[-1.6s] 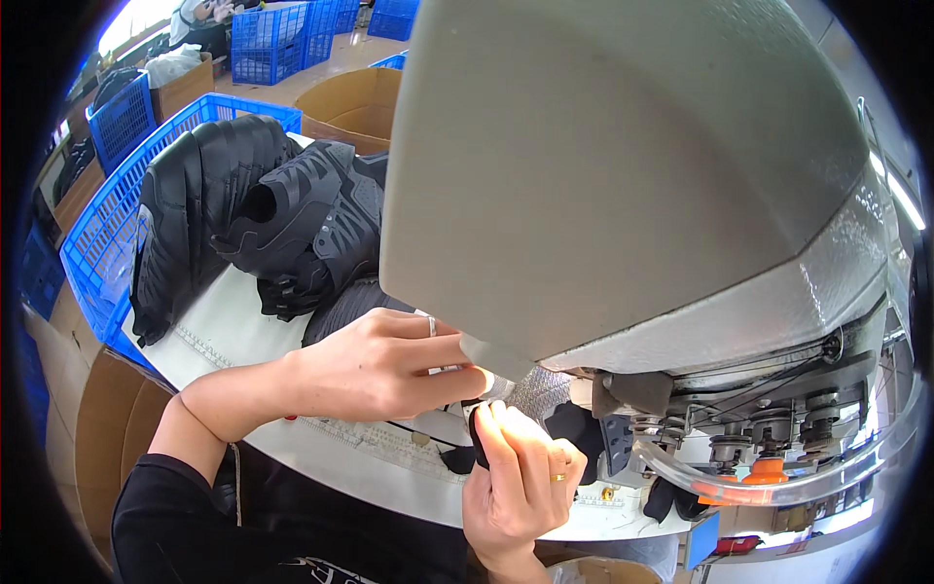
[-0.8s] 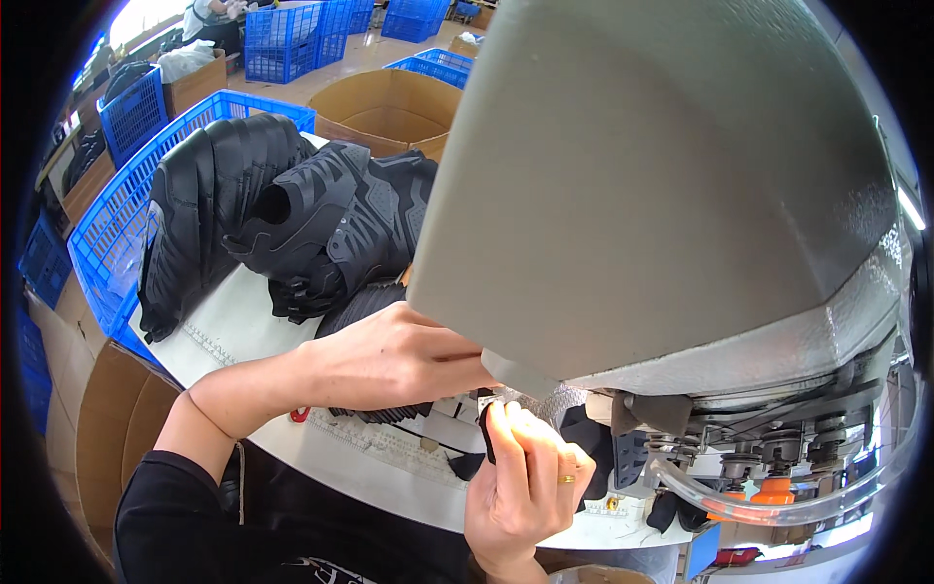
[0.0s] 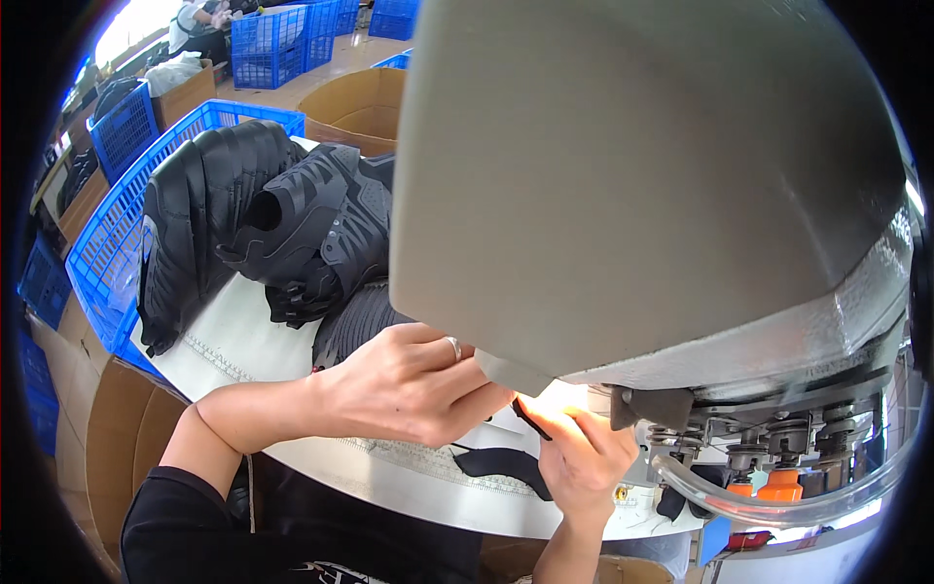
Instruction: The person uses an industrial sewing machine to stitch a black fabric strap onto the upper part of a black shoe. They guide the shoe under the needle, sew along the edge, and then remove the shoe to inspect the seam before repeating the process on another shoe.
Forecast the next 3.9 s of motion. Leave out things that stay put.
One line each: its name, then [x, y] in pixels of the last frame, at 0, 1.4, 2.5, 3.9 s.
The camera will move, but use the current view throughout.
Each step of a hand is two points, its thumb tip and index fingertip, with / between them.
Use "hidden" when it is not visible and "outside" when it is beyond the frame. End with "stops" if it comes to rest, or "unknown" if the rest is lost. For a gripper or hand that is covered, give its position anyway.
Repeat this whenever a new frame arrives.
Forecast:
black shoe upper: [537, 413] [571, 412] [585, 455] [437, 491]
left hand: [468, 382]/[497, 367] [460, 360]/[459, 347] [489, 460]/[521, 424] [448, 419]/[448, 454]
right hand: [554, 426]/[535, 406] [549, 398]/[555, 395] [610, 444]/[612, 438] [531, 436]/[487, 448]

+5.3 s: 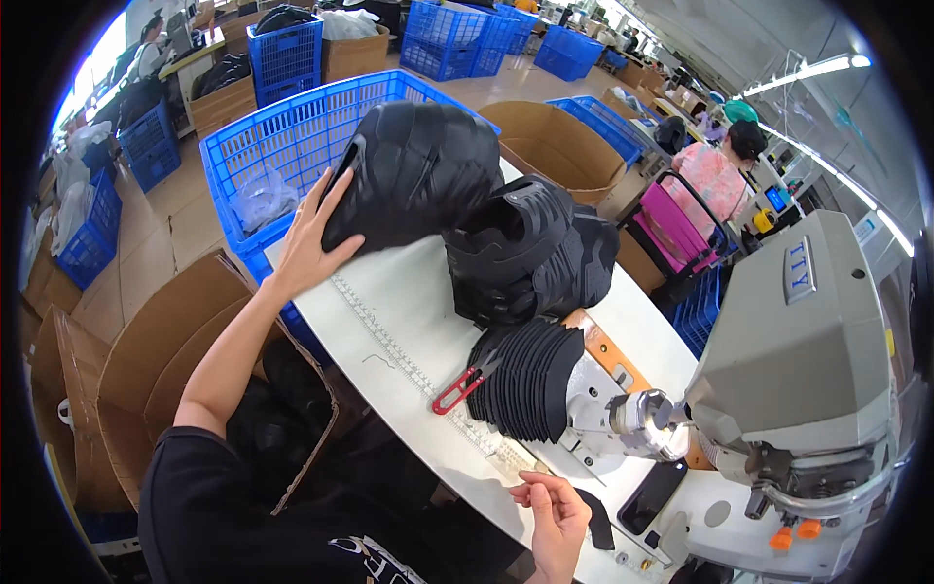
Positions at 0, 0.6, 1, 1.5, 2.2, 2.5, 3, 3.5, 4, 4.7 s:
black shoe upper: [518, 241] [545, 271] [633, 470] [607, 446] [594, 477] [597, 481] [597, 480] [599, 477] [594, 480] [600, 483]
black fabric strap: hidden hidden [566, 382] [606, 319] [535, 475] [538, 476] [542, 474] [541, 468] [572, 449] [572, 459]
left hand: [359, 244]/[349, 175] [511, 426]/[533, 411] [575, 353]/[564, 338] [598, 334]/[607, 310] [618, 466]/[654, 439] [614, 470]/[657, 439] [621, 462]/[662, 435] [617, 455]/[635, 430] [585, 430]/[635, 424] [609, 441]/[646, 443]
right hand: [537, 485]/[528, 475] [604, 456]/[619, 405] [674, 497]/[694, 463] [637, 477]/[666, 441] [647, 480]/[652, 453] [648, 476]/[655, 451] stops

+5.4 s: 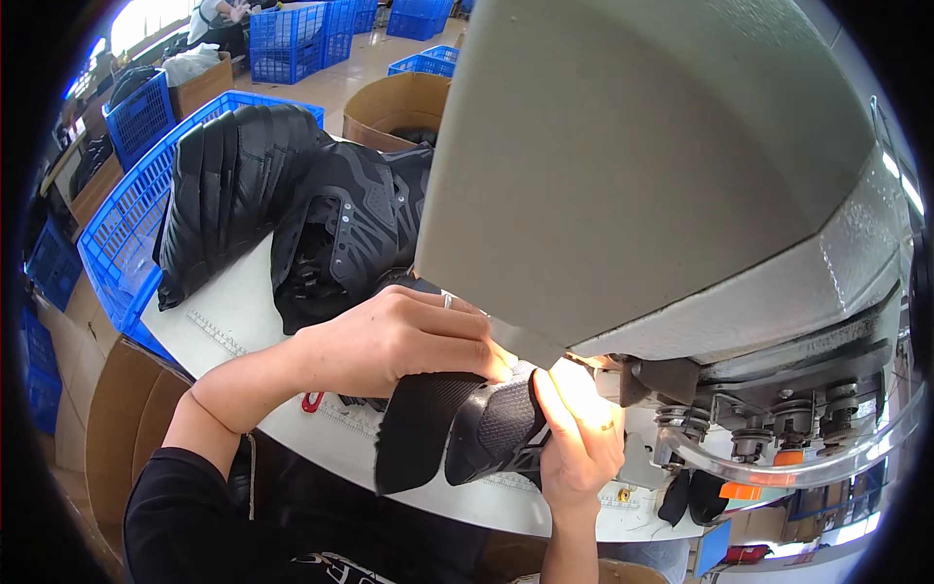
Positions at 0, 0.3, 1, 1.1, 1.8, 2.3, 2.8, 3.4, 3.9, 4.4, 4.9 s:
black shoe upper: [502, 426] [514, 424] [535, 414] [537, 412] [529, 431] [558, 395] [563, 398] [565, 395] [573, 392] stops
black fabric strap: [423, 415] [435, 419] [468, 448] [470, 446] [545, 403] [524, 449] [514, 443] [540, 441] [555, 429] [554, 438] [556, 426]
left hand: [448, 383]/[491, 368] [452, 385]/[494, 366] [476, 388]/[493, 372] [473, 387]/[481, 373] [484, 375]/[510, 355] [481, 394]/[492, 383] [477, 389]/[493, 380] [491, 394]/[491, 392] [487, 398]/[501, 379] [496, 402]/[503, 393] [491, 394]/[505, 379]
right hand: [551, 407]/[546, 381] [564, 413]/[551, 381] [587, 404]/[562, 374] [586, 403]/[563, 374] [522, 446]/[525, 417] [506, 452]/[524, 431] [536, 443]/[543, 418] unknown

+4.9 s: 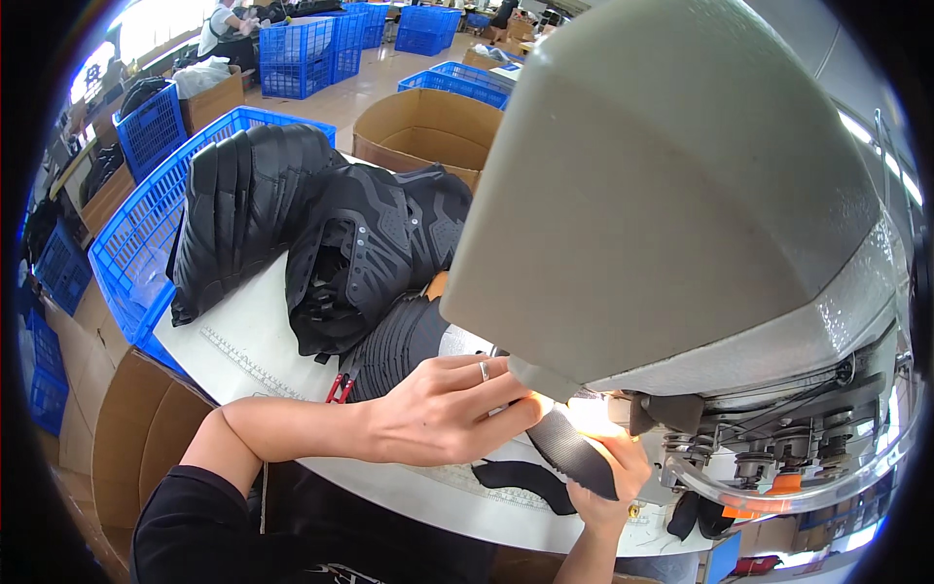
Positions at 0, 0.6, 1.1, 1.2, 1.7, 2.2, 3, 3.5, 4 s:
black fabric strap: [568, 447] [554, 455] [552, 452] [552, 451] [549, 449] [546, 450] [541, 448] [543, 441] [547, 438]
right hand: [569, 458]/[580, 438] [552, 450]/[564, 433] [559, 453]/[566, 435] [557, 457]/[560, 440] [548, 457]/[549, 444] [528, 464]/[535, 452] [520, 457]/[529, 446] [545, 465]/[545, 457] [556, 463]/[560, 448]

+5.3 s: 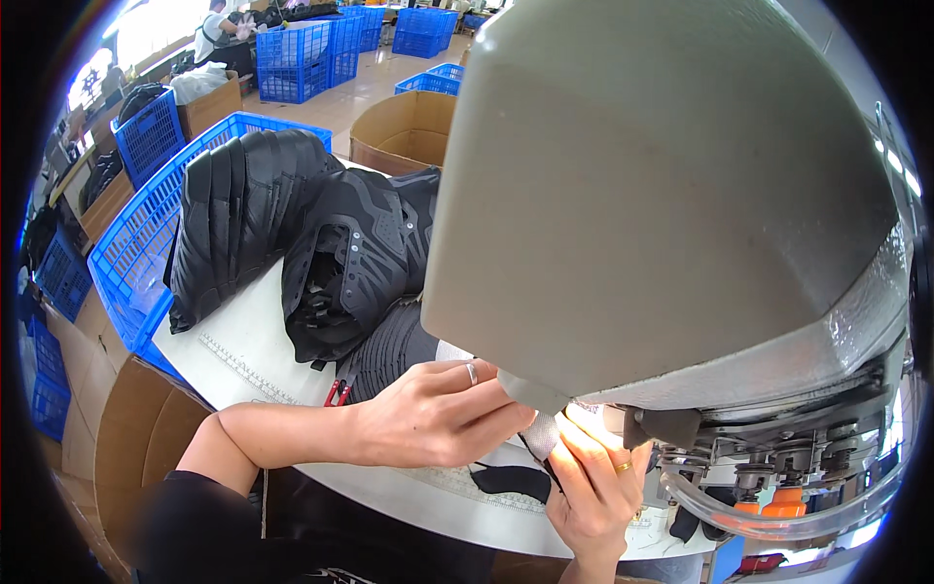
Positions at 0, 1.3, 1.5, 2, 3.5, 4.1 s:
black fabric strap: [540, 435] [536, 432] [533, 429] [529, 427] [518, 428] [516, 431]
left hand: [496, 415]/[516, 404] [491, 418]/[507, 409] [490, 418]/[508, 406] [488, 420]/[507, 404] [496, 407]/[515, 391] [475, 414]/[500, 402]
right hand: [561, 462]/[557, 447] [539, 458]/[538, 454] [533, 461]/[527, 455] [532, 471]/[523, 456] [510, 463]/[515, 448] [505, 460]/[512, 448]

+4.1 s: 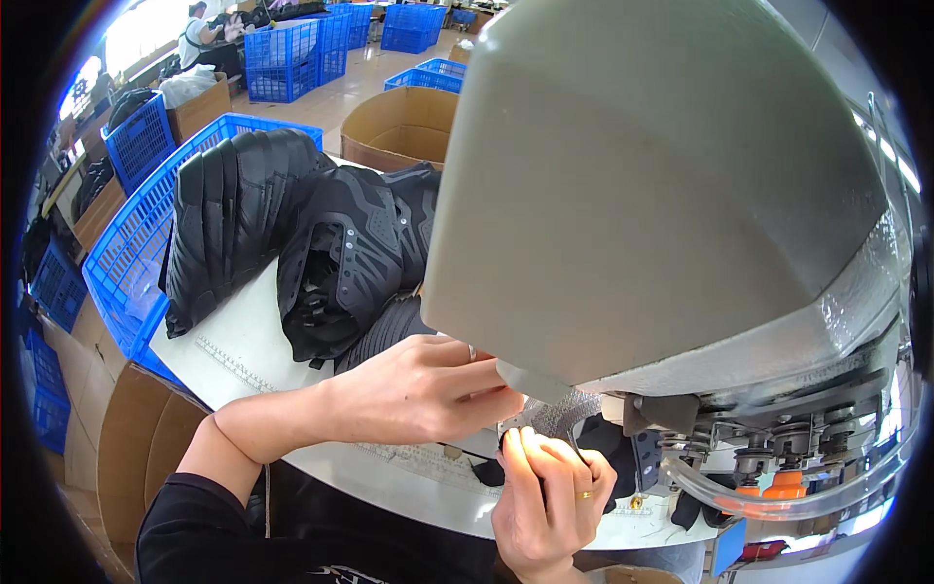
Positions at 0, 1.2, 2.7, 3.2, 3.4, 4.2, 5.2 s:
black shoe upper: [576, 423] [584, 418] [578, 417] [580, 430] [582, 431] [572, 417] [450, 518]
left hand: [475, 408]/[499, 395] [481, 390]/[498, 372] [466, 376]/[474, 361] [469, 370]/[482, 356] [471, 367]/[483, 354] [479, 420]/[516, 409] [484, 464]/[472, 457]
right hand: [507, 453]/[513, 440] [526, 442]/[526, 426] [575, 416]/[569, 410] [579, 405]/[575, 398] [584, 404]/[579, 397] [595, 399]/[597, 389] [538, 469]/[532, 466]

